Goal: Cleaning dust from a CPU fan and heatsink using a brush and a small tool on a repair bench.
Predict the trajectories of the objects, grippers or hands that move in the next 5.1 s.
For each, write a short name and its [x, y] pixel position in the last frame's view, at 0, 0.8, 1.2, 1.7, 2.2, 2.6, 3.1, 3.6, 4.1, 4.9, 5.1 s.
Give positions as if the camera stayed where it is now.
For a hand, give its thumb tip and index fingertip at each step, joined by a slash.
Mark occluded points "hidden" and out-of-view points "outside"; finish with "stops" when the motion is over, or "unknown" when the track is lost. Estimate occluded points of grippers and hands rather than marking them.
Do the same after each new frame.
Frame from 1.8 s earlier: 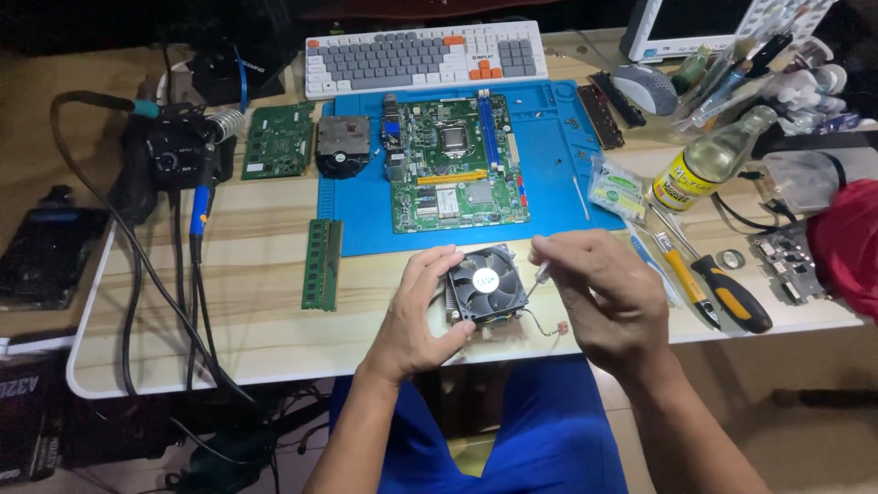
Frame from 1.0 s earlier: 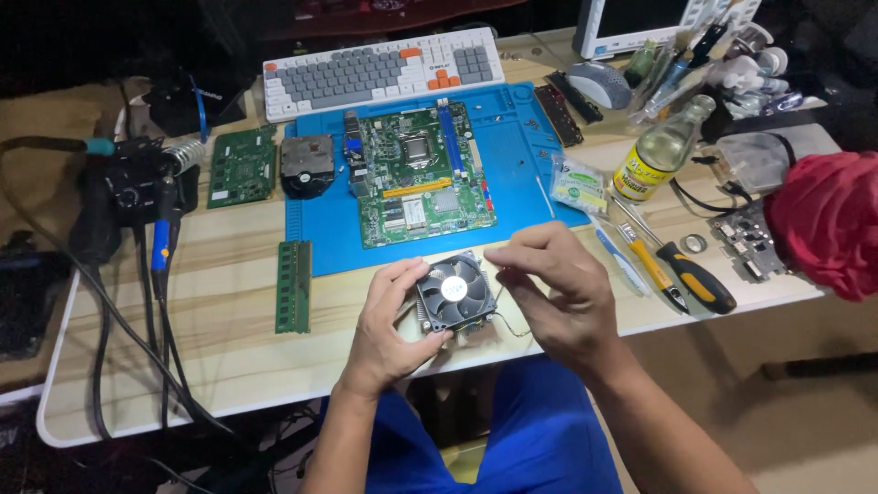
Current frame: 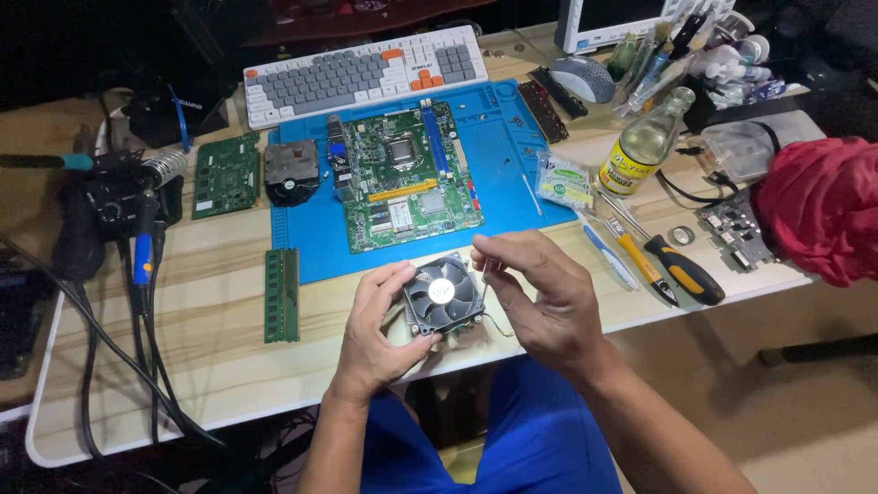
small red screwdriver: [487, 273] [494, 271] [518, 264] [562, 288] [560, 283] [563, 280] [580, 266] [587, 177] [554, 118] [494, 279] [500, 282]
left hand: [445, 339]/[416, 270] [444, 337]/[417, 269] [445, 335]/[416, 269] [443, 334]/[412, 268] [447, 334]/[413, 267] [445, 333]/[411, 266] [446, 332]/[412, 266] [436, 338]/[417, 273] [435, 341]/[419, 278] [419, 336]/[414, 277] [417, 332]/[412, 278]
right hand: [481, 273]/[472, 238] [491, 265]/[484, 231] [527, 251]/[532, 217] [596, 280]/[613, 263] [588, 274]/[604, 257] [594, 269]/[608, 254] [615, 257]/[632, 242] [611, 168]/[635, 149] [553, 117]/[567, 95] [499, 281]/[481, 271] [495, 287]/[480, 274]

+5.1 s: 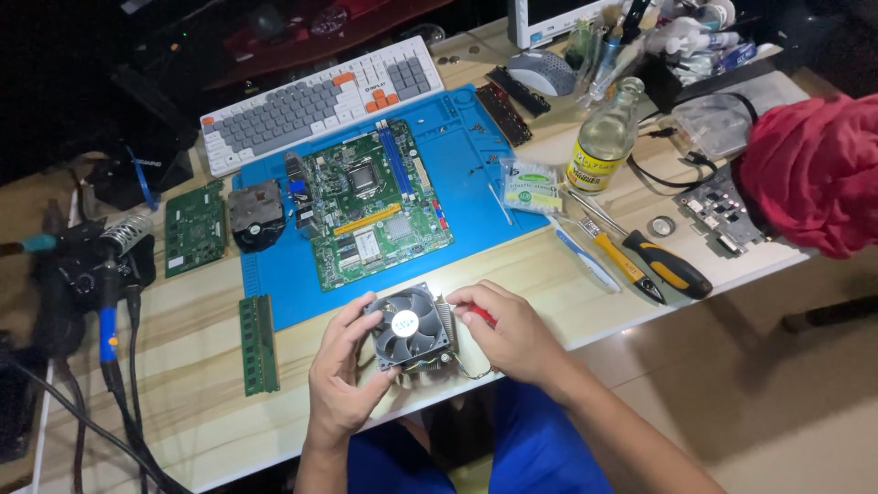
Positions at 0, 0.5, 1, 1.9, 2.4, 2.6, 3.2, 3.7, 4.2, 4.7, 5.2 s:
black CPU fan: [405, 325] [385, 318] [319, 305] [311, 309] [358, 319] [361, 318] [365, 320] [363, 327] [369, 326] [369, 325] [375, 328]
aluminium heatsink: [417, 350] [417, 350] [417, 350] [417, 350] [420, 349] [422, 346] [427, 343] [428, 338] [434, 339] [506, 304] [536, 267]
small red screwdriver: [472, 310] [485, 327] [483, 333] [494, 340] [489, 337] [487, 336] [481, 333] [483, 331] [488, 333] [563, 314] [589, 281]
left hand: [395, 373]/[381, 318] [380, 368]/[361, 318] [279, 352]/[312, 307] [273, 346]/[315, 306] [307, 343]/[344, 326] [313, 343]/[343, 329] [323, 352]/[350, 344] [328, 358]/[348, 345] [335, 355]/[352, 342] stops
right hand: [466, 317]/[451, 304] [467, 331]/[455, 317] [474, 340]/[460, 322] [481, 345]/[468, 325] [448, 402]/[459, 288] [448, 385]/[458, 286] [455, 384]/[457, 289] [456, 384]/[454, 289] [458, 385]/[460, 291] [518, 350]/[544, 268] [534, 306]/[579, 239]

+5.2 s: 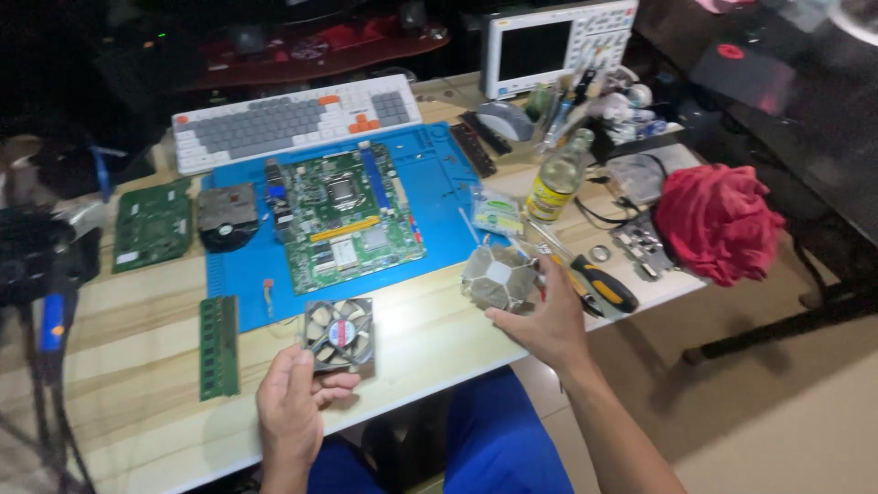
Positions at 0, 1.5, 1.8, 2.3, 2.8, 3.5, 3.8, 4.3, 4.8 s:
black CPU fan: [340, 332] [338, 328] [333, 333] [344, 341] [357, 336] [376, 356] [444, 493] [433, 492] [432, 468]
small red screwdriver: [543, 291] [554, 241] [506, 238] stops
yellow-handled brush: [568, 281] [568, 281] [568, 281] [569, 285] [569, 268] [650, 372] outside outside outside
left hand: [305, 355]/[319, 344] [301, 354]/[318, 341] [300, 357]/[315, 344] [303, 359]/[321, 351] [314, 351]/[333, 347] [333, 375]/[352, 365] outside outside/[416, 483] [427, 470]/[421, 463]
right hand: [493, 315]/[533, 258] [556, 255]/[554, 239] [586, 293]/[587, 281] [587, 305]/[590, 292] [581, 290]/[595, 290] [674, 420]/[678, 377] outside outside outside/[505, 481]

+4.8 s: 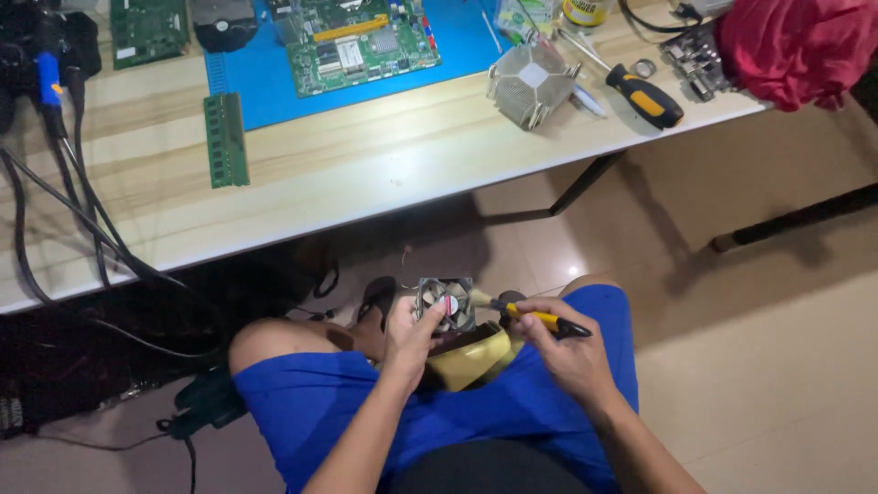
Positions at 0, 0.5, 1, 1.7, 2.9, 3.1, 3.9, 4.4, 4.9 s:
black CPU fan: [446, 305] [476, 311] [468, 300] stops
yellow-handled brush: [536, 318] [523, 341] [531, 333] [524, 338] [524, 336] [524, 335] [551, 330] [540, 320] [537, 310]
left hand: [441, 304]/[436, 301] [472, 303]/[463, 302] [466, 297]/[457, 298] [474, 294]/[466, 292] [475, 305]/[469, 298] [472, 307]/[468, 298] [472, 305]/[463, 302] [472, 298]/[464, 295] [477, 297]/[468, 296]
right hand: [521, 322]/[515, 309] [506, 342]/[504, 335] [516, 328]/[512, 320] [514, 330]/[510, 322] [515, 339]/[510, 327] [515, 340]/[511, 329] [531, 333]/[527, 319] [521, 319]/[516, 313] [518, 314]/[518, 308]

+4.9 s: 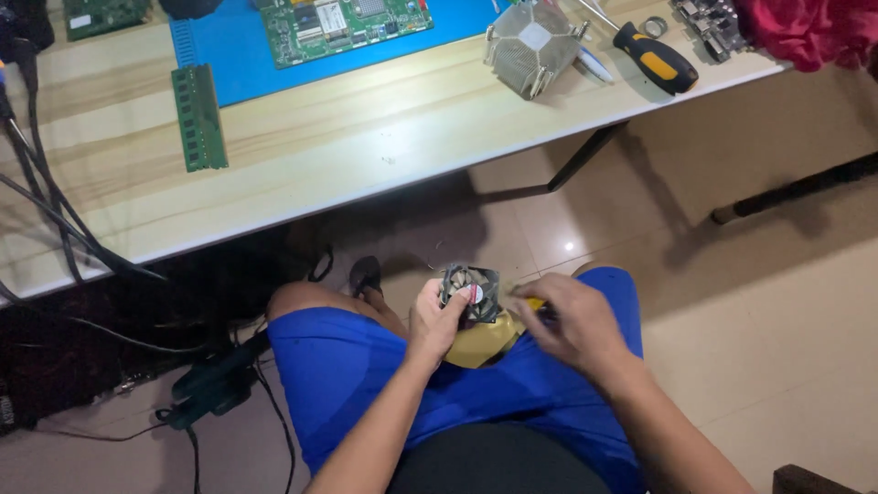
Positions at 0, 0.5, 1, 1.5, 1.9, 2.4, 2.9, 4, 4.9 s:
yellow-handled brush: [535, 303] [518, 312] [511, 320] [518, 322] [528, 306] [530, 301] [531, 310] [523, 308] [587, 294]
right hand: [516, 307]/[515, 301] [513, 319]/[511, 312] [507, 324]/[507, 318] [511, 322]/[511, 317] [513, 309]/[515, 304] [516, 307]/[518, 303] [519, 312]/[519, 306] [512, 314]/[517, 309] [558, 293]/[554, 284]

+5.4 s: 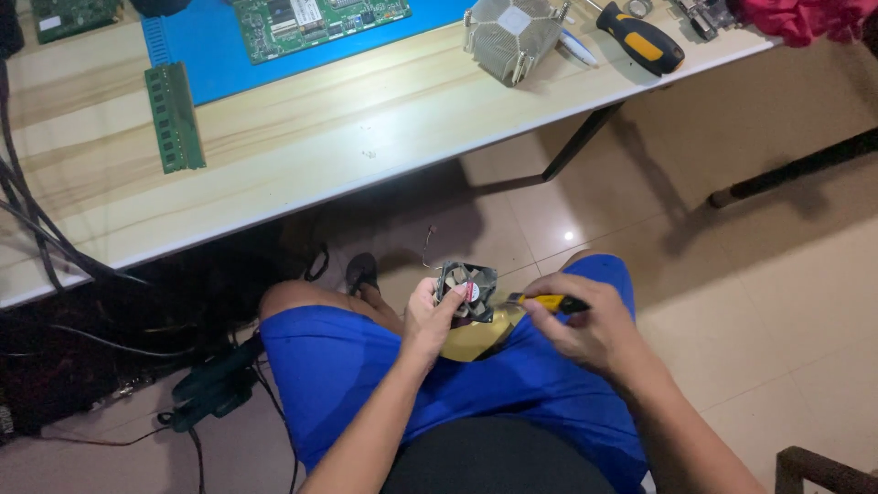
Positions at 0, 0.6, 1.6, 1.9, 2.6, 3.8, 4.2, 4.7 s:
yellow-handled brush: [545, 302] [531, 310] [518, 316] [527, 308] [510, 320] [534, 304] [550, 296] [538, 318]
right hand: [525, 307]/[520, 300] [511, 312]/[510, 303] [507, 316]/[504, 309] [511, 311]/[507, 303] [506, 319]/[500, 313] [519, 306]/[512, 294] [530, 296]/[524, 287] [522, 317]/[512, 307]

